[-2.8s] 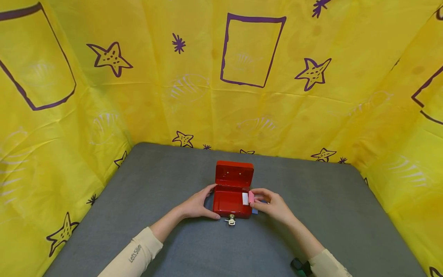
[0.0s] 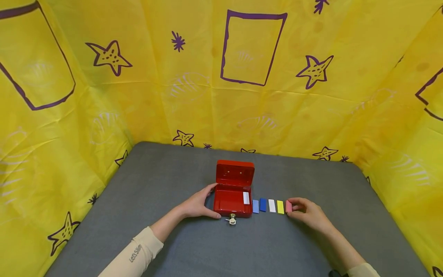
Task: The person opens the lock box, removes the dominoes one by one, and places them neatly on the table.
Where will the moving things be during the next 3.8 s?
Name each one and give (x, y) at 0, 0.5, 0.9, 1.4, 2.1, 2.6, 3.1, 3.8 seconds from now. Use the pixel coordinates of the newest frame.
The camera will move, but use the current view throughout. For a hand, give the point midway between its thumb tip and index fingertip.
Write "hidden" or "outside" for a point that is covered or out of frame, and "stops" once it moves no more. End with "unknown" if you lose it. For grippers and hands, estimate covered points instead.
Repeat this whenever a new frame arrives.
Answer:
right hand: (287, 209) (287, 210) (287, 210) (286, 210) (287, 207) (283, 204) (275, 201) (261, 198)

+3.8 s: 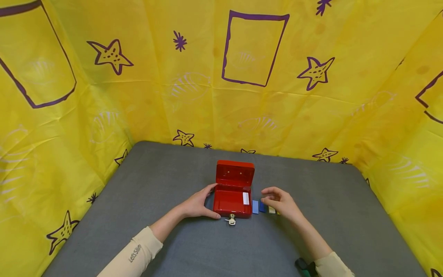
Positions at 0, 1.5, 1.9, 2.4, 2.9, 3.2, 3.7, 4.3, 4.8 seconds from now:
white domino: (246, 199) (246, 199) (246, 199) (244, 198) (241, 200) (239, 201) (235, 202) (231, 203) (228, 203)
right hand: (261, 198) (239, 199) (238, 199) (235, 200) (233, 203) (230, 204) (225, 204) (221, 204) (218, 204)

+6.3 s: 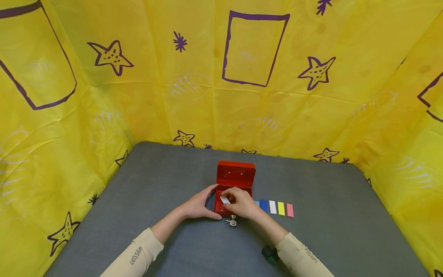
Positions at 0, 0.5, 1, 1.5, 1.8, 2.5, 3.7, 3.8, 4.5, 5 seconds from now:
white domino: (225, 200) (226, 201) (225, 201) (225, 201) (225, 201) (226, 199) (243, 197) (245, 196) (259, 199) (267, 201)
right hand: (220, 202) (221, 203) (221, 203) (221, 203) (221, 203) (223, 202) (240, 200) (242, 200) (257, 201) (265, 203)

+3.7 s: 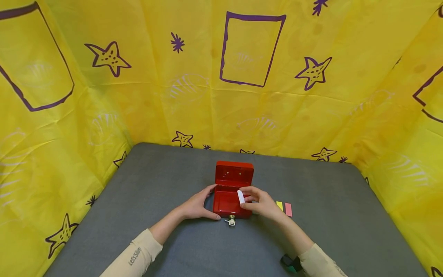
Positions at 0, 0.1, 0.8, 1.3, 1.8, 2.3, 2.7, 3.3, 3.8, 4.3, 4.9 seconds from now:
white domino: (241, 197) (243, 196) (257, 199) (265, 200) (270, 203) (276, 204) (284, 205) (292, 206) (296, 208) stops
right hand: (238, 200) (240, 199) (255, 201) (264, 203) (268, 206) (275, 207) (282, 208) (290, 209) (294, 211) stops

